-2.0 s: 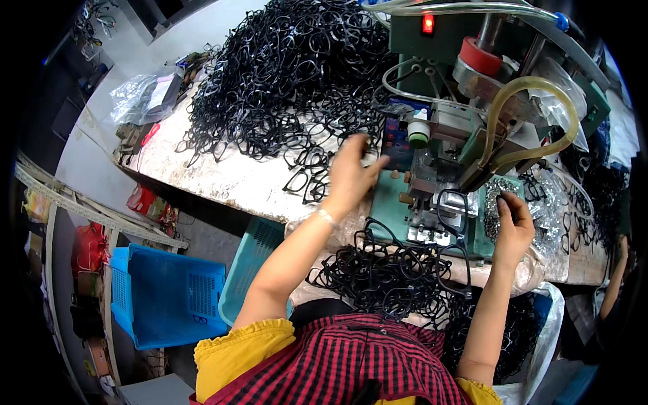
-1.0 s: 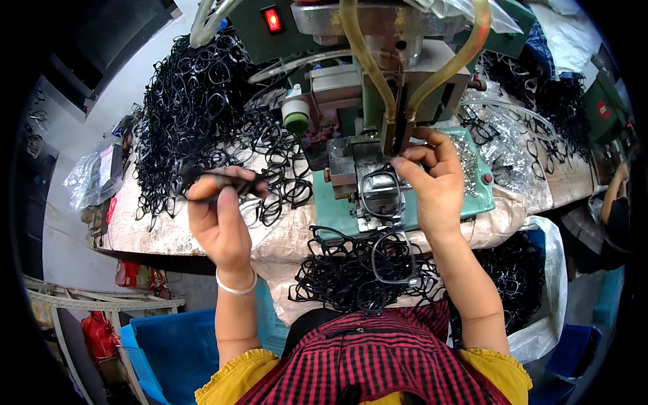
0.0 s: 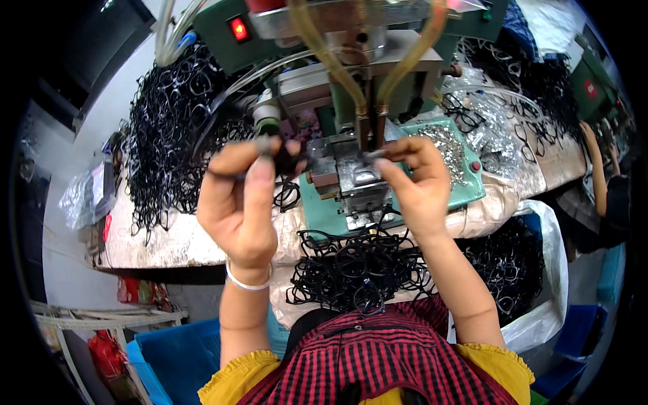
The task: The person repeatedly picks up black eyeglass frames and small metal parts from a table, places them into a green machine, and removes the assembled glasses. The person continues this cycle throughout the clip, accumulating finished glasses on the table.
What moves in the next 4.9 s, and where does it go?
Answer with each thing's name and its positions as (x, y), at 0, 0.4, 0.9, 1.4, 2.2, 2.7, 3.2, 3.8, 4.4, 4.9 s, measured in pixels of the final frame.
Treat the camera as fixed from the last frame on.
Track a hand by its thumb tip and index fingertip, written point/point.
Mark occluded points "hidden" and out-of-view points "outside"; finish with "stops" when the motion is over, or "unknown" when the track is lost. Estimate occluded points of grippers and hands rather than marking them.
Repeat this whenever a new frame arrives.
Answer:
black eyeglass frame: (243, 142) (245, 129) (374, 222) (384, 221) (384, 221) hidden hidden hidden hidden hidden
black eyeglass frame: hidden hidden hidden hidden (231, 215) (231, 215) (231, 215) (231, 215) (230, 210) (226, 182)
left hand: (256, 166)/(261, 149) (259, 139)/(260, 122) (371, 236)/(385, 223) (338, 335)/(362, 332) (246, 402)/(267, 400) (253, 383)/(245, 358) unknown
right hand: (382, 164)/(393, 149) (380, 158)/(394, 139) (466, 139)/(476, 115) (476, 205)/(472, 186) (307, 339)/(303, 325) (401, 301)/(385, 308) (448, 185)/(456, 177) (436, 168)/(442, 164) (441, 153)/(443, 151) (380, 157)/(382, 146)

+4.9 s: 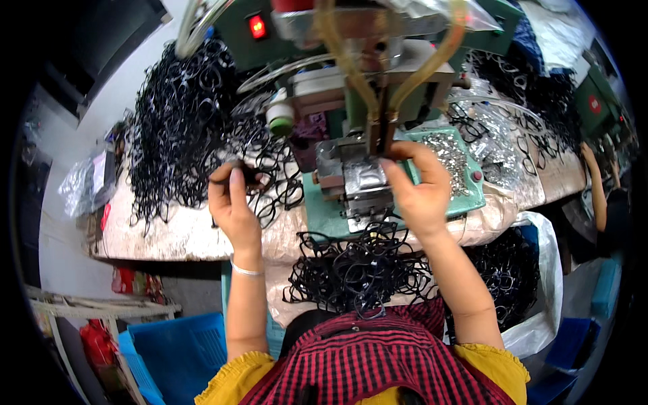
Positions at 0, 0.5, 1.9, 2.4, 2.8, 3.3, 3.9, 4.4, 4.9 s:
black eyeglass frame: (235, 176) (246, 117) (379, 226) (379, 226) (379, 226) hidden hidden hidden hidden
black eyeglass frame: hidden hidden (233, 205) (237, 210) (219, 196) (217, 174) (394, 224) (385, 227) (385, 227)
left hand: (234, 174)/(236, 164) (261, 143)/(252, 125) (333, 159)/(305, 144) (243, 213)/(240, 203) (220, 191)/(218, 187) (237, 163)/(268, 158) (404, 202)/(417, 217) (250, 197)/(251, 189) (259, 178)/(256, 172)
right hand: (388, 163)/(391, 152) (385, 172)/(400, 137) (460, 167)/(461, 158) (479, 217)/(482, 209) (395, 160)/(404, 140) (393, 187)/(402, 141) (467, 165)/(467, 161) (473, 173)/(473, 165) (463, 188)/(465, 181)

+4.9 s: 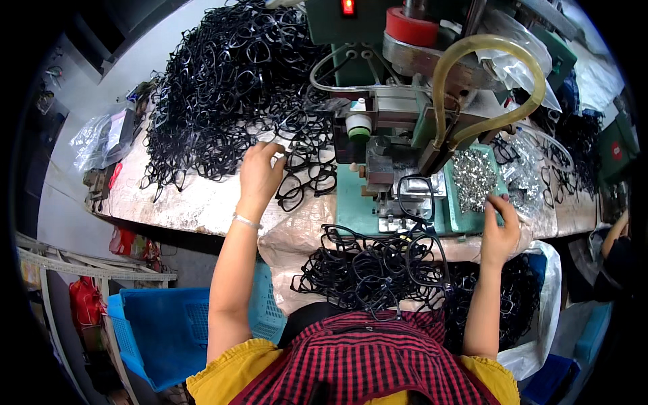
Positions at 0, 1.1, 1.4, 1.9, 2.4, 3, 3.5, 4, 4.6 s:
black eyeglass frame: hidden (277, 172) (429, 227) (414, 233) (414, 233) (414, 233) (414, 233) hidden hidden
black eyeglass frame: hidden hidden hidden hidden hidden hidden (245, 195) (263, 116) (419, 217)
left hand: (285, 163)/(283, 156) (263, 168)/(279, 166) (412, 243)/(435, 236) (362, 208)/(359, 186) (259, 132)/(248, 115) (254, 152)/(255, 143) (257, 194)/(248, 193) (257, 113)/(262, 128) (446, 283)/(428, 267)
right hand: (488, 205)/(490, 199) (434, 184)/(451, 145) (465, 183)/(472, 171) (485, 182)/(485, 175) (476, 181)/(478, 175) (456, 181)/(456, 171) (428, 169)/(447, 135) (497, 217)/(504, 206) (481, 175)/(482, 171)

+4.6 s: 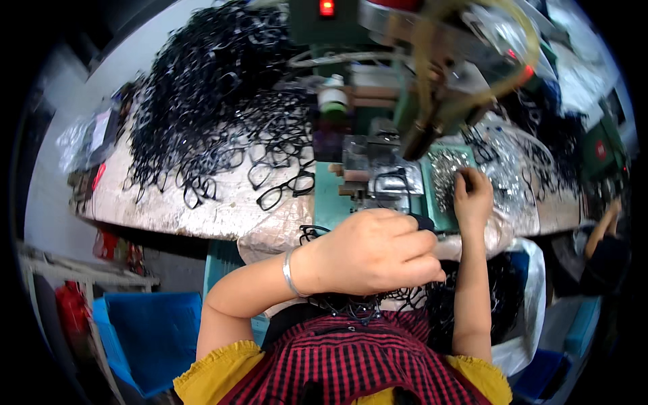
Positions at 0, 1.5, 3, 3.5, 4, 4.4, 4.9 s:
black eyeglass frame: (400, 218) (411, 228) hidden hidden hidden hidden hidden
black eyeglass frame: hidden (265, 161) (405, 227) (403, 229) (403, 229) (403, 229) hidden
black eyeglass frame: (287, 190) (287, 190) (287, 190) (287, 190) (287, 190) (272, 194) (270, 198)
left hand: (428, 280)/(409, 264) (276, 169)/(260, 162) (395, 243)/(409, 234) (307, 123)/(295, 109) (263, 147)/(256, 139) (261, 198)/(255, 184) (267, 170)/(294, 188)
right hand: (462, 178)/(464, 175) (449, 194)/(452, 185) (468, 180)/(468, 177) (447, 178)/(450, 170) (477, 225)/(479, 220) (418, 168)/(431, 153) (416, 181)/(431, 151)

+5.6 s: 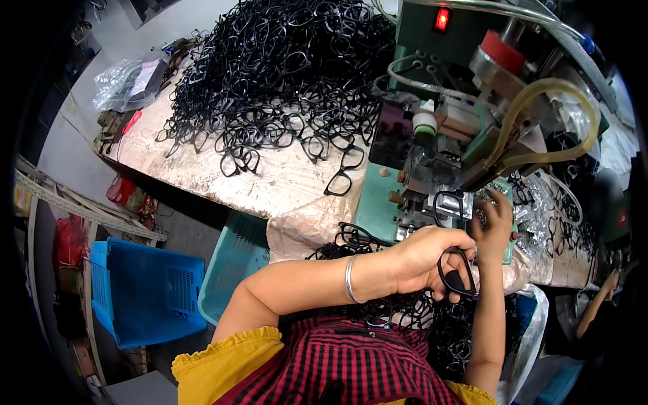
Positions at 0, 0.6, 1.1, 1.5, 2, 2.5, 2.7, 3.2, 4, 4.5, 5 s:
black eyeglass frame: hidden hidden (309, 136) (322, 147) (428, 89) (451, 243) (452, 244) (451, 247) (451, 247) (451, 247) hidden
black eyeglass frame: hidden hidden hidden hidden hidden hidden hidden hidden hidden (296, 144) (427, 261)
left hand: (467, 237)/(468, 257) (349, 173)/(344, 161) (313, 135)/(309, 135) (317, 132)/(320, 131) (418, 114)/(419, 90) (437, 255)/(453, 249) (440, 255)/(454, 248) (362, 179)/(352, 151) (297, 141)/(294, 138) (287, 138)/(287, 136) (417, 234)/(429, 235)
right hand: (482, 212)/(485, 206) (499, 206)/(502, 198) (497, 229)/(499, 222) (476, 195)/(494, 175) (464, 196)/(484, 169) (492, 218)/(498, 216) (494, 215)/(497, 214) (499, 231)/(500, 228) (499, 251)/(502, 246) (466, 191)/(481, 176) (480, 237)/(494, 216)

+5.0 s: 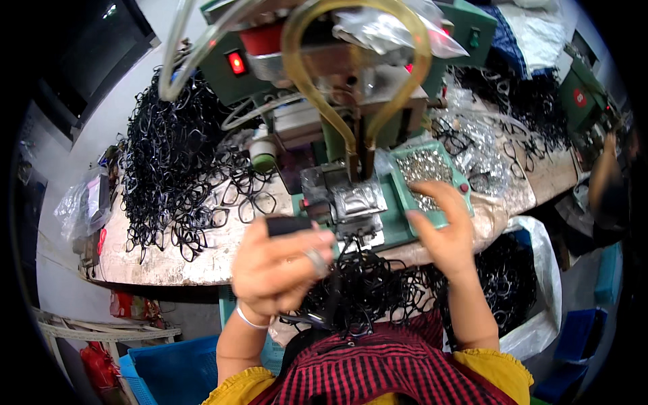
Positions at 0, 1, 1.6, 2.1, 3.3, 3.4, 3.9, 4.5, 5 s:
black eyeglass frame: (326, 278) (366, 248) (366, 248) (366, 248) hidden hidden hidden hidden hidden
black eyeglass frame: hidden hidden (254, 224) (254, 218) (366, 247) (366, 247) (366, 247) (366, 247) hidden
black eyeglass frame: hidden hidden hidden hidden (255, 219) (255, 219) (255, 219) (245, 203) (213, 209)
left hand: (320, 255)/(326, 252) (238, 342)/(231, 335) (250, 203)/(251, 197) (246, 214)/(249, 210) (356, 257)/(354, 238) (289, 216)/(264, 193) (214, 150)/(197, 139) (242, 201)/(244, 193) (221, 186)/(245, 176)
right hand: (415, 215)/(420, 188) (448, 194)/(447, 187) (478, 229)/(479, 223) (375, 184)/(386, 157) (442, 180)/(442, 173) (449, 181)/(447, 174) (440, 185)/(439, 178) (381, 184)/(384, 163) (369, 196)/(378, 156)

